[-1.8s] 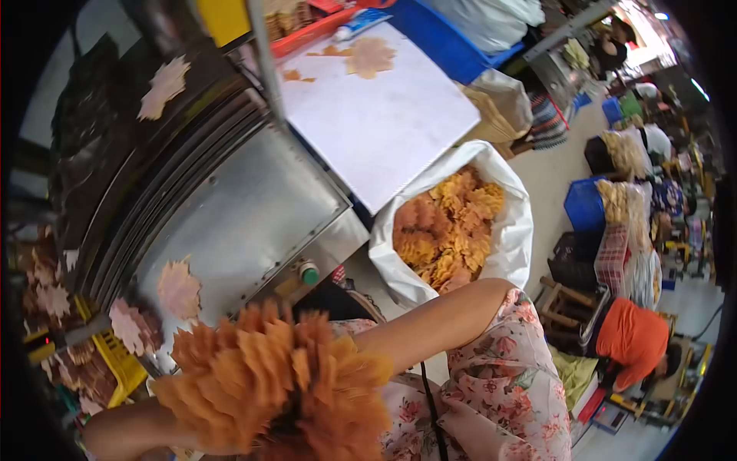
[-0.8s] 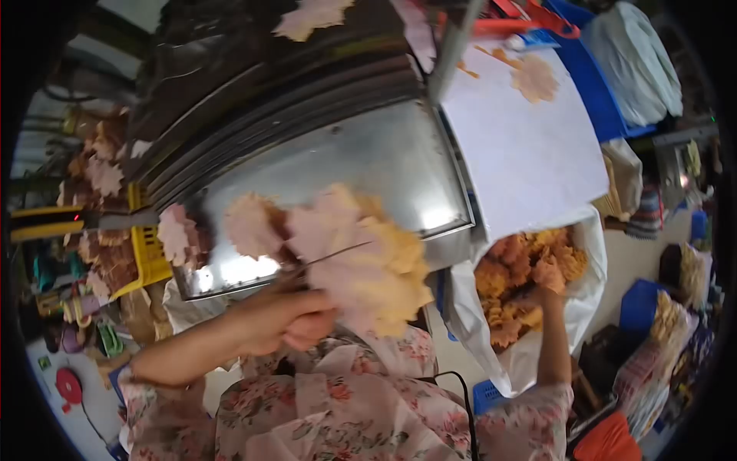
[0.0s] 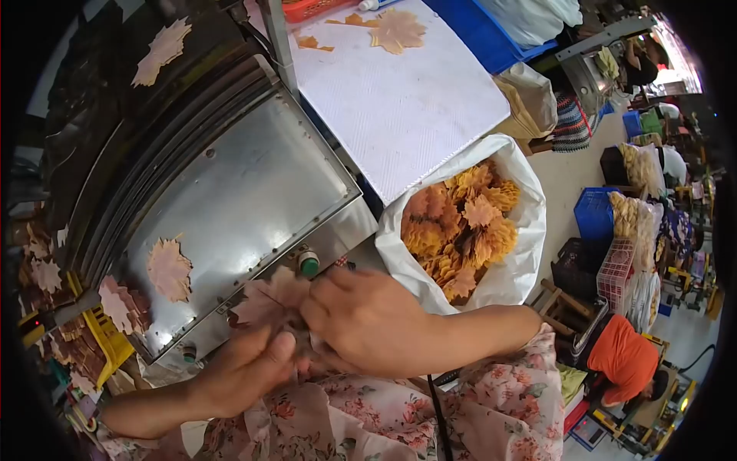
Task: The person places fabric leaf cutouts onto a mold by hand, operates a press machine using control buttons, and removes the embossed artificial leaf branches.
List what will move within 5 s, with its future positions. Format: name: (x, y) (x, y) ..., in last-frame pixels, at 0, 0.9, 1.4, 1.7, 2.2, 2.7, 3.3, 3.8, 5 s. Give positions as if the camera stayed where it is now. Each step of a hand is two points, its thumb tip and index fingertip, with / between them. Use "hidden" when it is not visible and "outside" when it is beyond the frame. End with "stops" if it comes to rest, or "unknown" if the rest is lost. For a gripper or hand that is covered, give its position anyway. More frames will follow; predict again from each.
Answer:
small pink leaf cutout: hidden hidden (162, 274) (168, 267) (158, 244) (163, 231) (79, 74) (72, 82) (72, 82)
small pink leaf cutout: hidden hidden hidden hidden hidden (179, 272) (52, 139) (70, 126) (70, 126)
large pale leaf cutout: hidden (59, 217) (59, 217) (59, 217) (59, 217) (59, 217) (59, 217) (59, 217) (36, 191)
left hand: (291, 343)/(297, 375) (161, 401)/(168, 401) (138, 363)/(134, 365) (157, 276)/(144, 271) (148, 261)/(147, 263) (157, 268)/(156, 264) (41, 160)/(33, 182) unknown
right hand: (337, 337)/(305, 292) (426, 191)/(431, 179) (194, 269)/(193, 254) (168, 255)/(165, 236) (159, 238)/(162, 236) (166, 216)/(165, 215) (94, 52)/(91, 42) (100, 34)/(94, 21) unknown

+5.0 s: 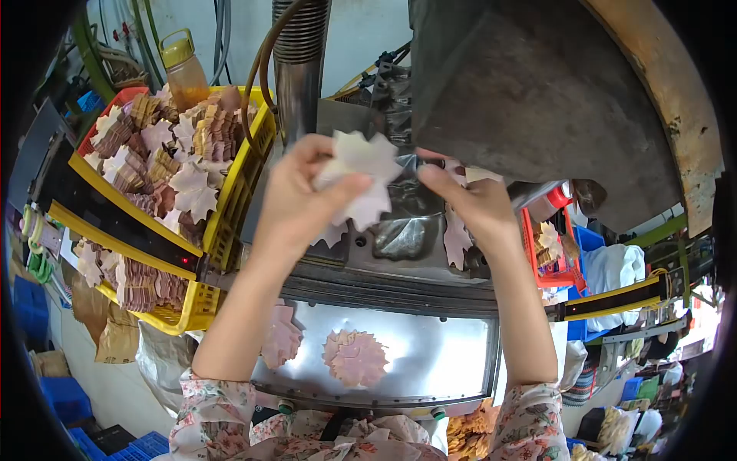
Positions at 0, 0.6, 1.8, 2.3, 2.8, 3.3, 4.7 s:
stack of large leaf cutouts: (280, 334) (280, 334) (272, 329) (272, 322) (297, 270) (312, 198) (300, 207)
pale leaf cutout: (363, 164) (409, 111) stops
large pale leaf cutout: (360, 196) (378, 164) (406, 156) stops
left hand: (361, 174)/(348, 153) (368, 165)/(363, 161) (259, 337)/(251, 312) (257, 332)/(253, 318) (275, 248)/(271, 229) (305, 177)/(300, 168) (435, 177)/(422, 164)
right hand: (422, 172)/(427, 164) (413, 97)/(429, 100) (318, 355)/(321, 328) (285, 331)/(290, 299) (307, 262)/(310, 217) (326, 144)/(332, 138) (515, 132)/(524, 114)

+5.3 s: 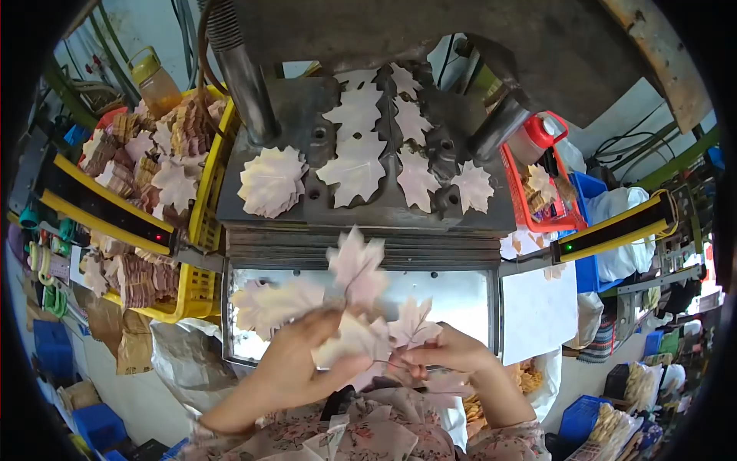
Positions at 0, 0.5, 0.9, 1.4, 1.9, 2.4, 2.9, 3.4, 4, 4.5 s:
embossed pink leaf branch: (357, 317) (352, 332) (352, 332) (352, 332) (352, 332) (355, 333) (469, 325) (462, 316) stops
small pink leaf cutout: hidden hidden hidden hidden hidden hidden hidden (357, 325) (369, 350) (384, 339)
left hand: (365, 363)/(357, 315) (355, 112)/(366, 90) (321, 145)/(326, 118) (283, 384)/(272, 385) (283, 386)/(272, 387) (320, 357)/(312, 343) (435, 339)/(440, 327) (349, 320)/(344, 308) (359, 354)/(359, 343) (347, 320)/(338, 312)
right hand: (404, 358)/(395, 355) (418, 318)/(415, 297) (433, 338)/(430, 330) (439, 380)/(442, 388) (437, 381)/(440, 391) (410, 387)/(419, 383) (521, 333)/(525, 326) (458, 347)/(465, 332) (383, 339)/(384, 331) (389, 344)/(387, 325)

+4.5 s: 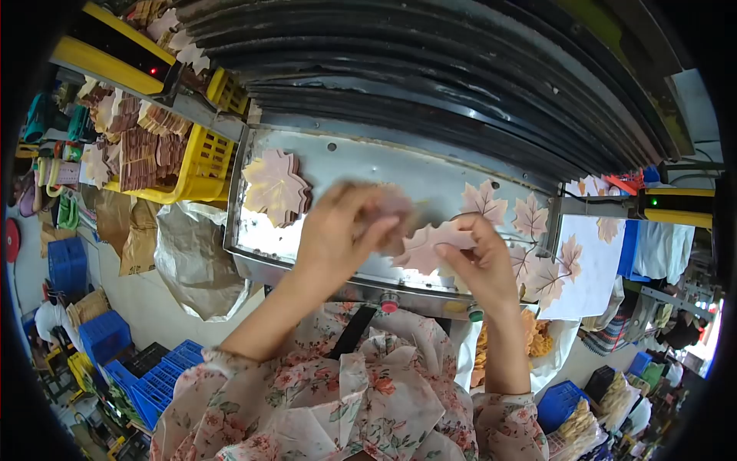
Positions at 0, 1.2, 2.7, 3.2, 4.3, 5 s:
small pink leaf cutout: (428, 248) (505, 218) outside hidden hidden hidden
small pink leaf cutout: (389, 213) (416, 210) (517, 51) stops
pale leaf cutout: hidden hidden (337, 12) outside outside outside
large pale leaf cutout: hidden hidden hidden hidden (372, 9) outside
left hand: (387, 213)/(378, 201) (403, 181)/(400, 176) (322, 24)/(315, 8) outside outside outside
right hand: (432, 256)/(436, 231) (526, 219)/(551, 171) (514, 6)/outside outside outside outside

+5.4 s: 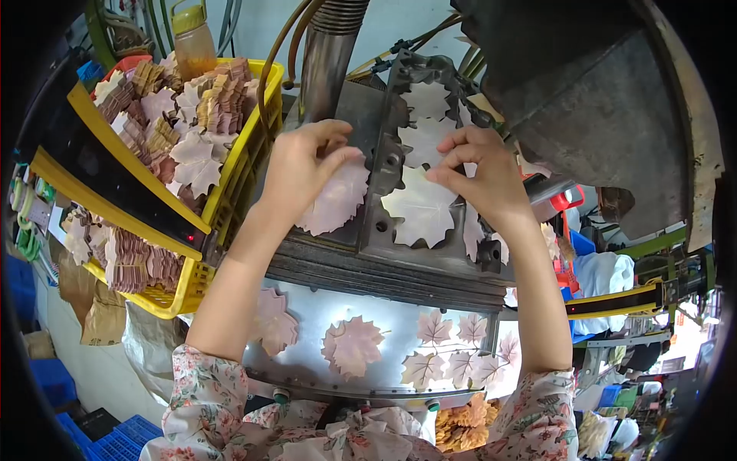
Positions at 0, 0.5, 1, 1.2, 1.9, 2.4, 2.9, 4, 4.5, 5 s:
stack of large leaf cutouts: (336, 194) (306, 185) stops
embossed pink leaf branch: hidden hidden (497, 162) (470, 166) (340, 370) (340, 370) (340, 370) (467, 352) stops
large pale leaf cutout: (426, 141) (417, 151) (414, 145) (412, 143) (409, 137) hidden hidden hidden hidden hidden
large pale leaf cutout: (420, 207) (429, 208) (448, 230) (448, 230) (448, 230) hidden hidden hidden hidden hidden
small pink leaf cutout: hidden hidden hidden hidden hidden hidden hidden (358, 346) (359, 347) (381, 343)
left hand: (353, 148)/(343, 137) (413, 260)/(413, 216) (468, 125)/(485, 132) (465, 144)/(456, 132) (288, 415)/(282, 406) (272, 394)/(269, 386) (267, 409)/(264, 402) (431, 363)/(432, 352) (346, 336)/(343, 327) (371, 355)/(357, 341)
right hand: (432, 179)/(443, 173) (442, 134)/(435, 105) (498, 150)/(506, 123) (553, 158)/(550, 130) (437, 409)/(437, 410) (431, 406)/(432, 412) (432, 413)/(438, 414) (509, 362)/(515, 351) (396, 357)/(400, 337) (388, 351)/(387, 342)

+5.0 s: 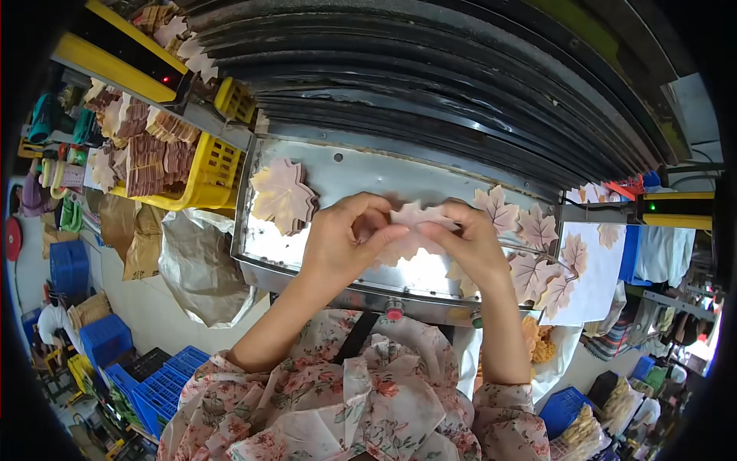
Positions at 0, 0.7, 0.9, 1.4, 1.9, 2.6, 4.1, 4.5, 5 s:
stack of large leaf cutouts: (327, 43) (327, 43) (327, 43) (327, 43) (327, 43) (342, 44) (397, 32) (399, 44) (384, 51)
small pink leaf cutout: (417, 225) (431, 237) (425, 232) (426, 230) (505, 19) (498, 24) hidden hidden hidden
small pink leaf cutout: hidden (389, 216) (387, 211) (384, 222) (518, 76) (518, 64) stops
left hand: (400, 234)/(384, 216) (383, 220)/(377, 202) (379, 218)/(375, 201) (383, 215)/(379, 197) (517, 48)/(514, 38) (362, 9)/outside outside outside outside
right hand: (423, 233)/(423, 222) (442, 239)/(440, 226) (447, 230)/(441, 220) (448, 227)/(446, 217) (533, 17)/(532, 4) outside outside outside outside

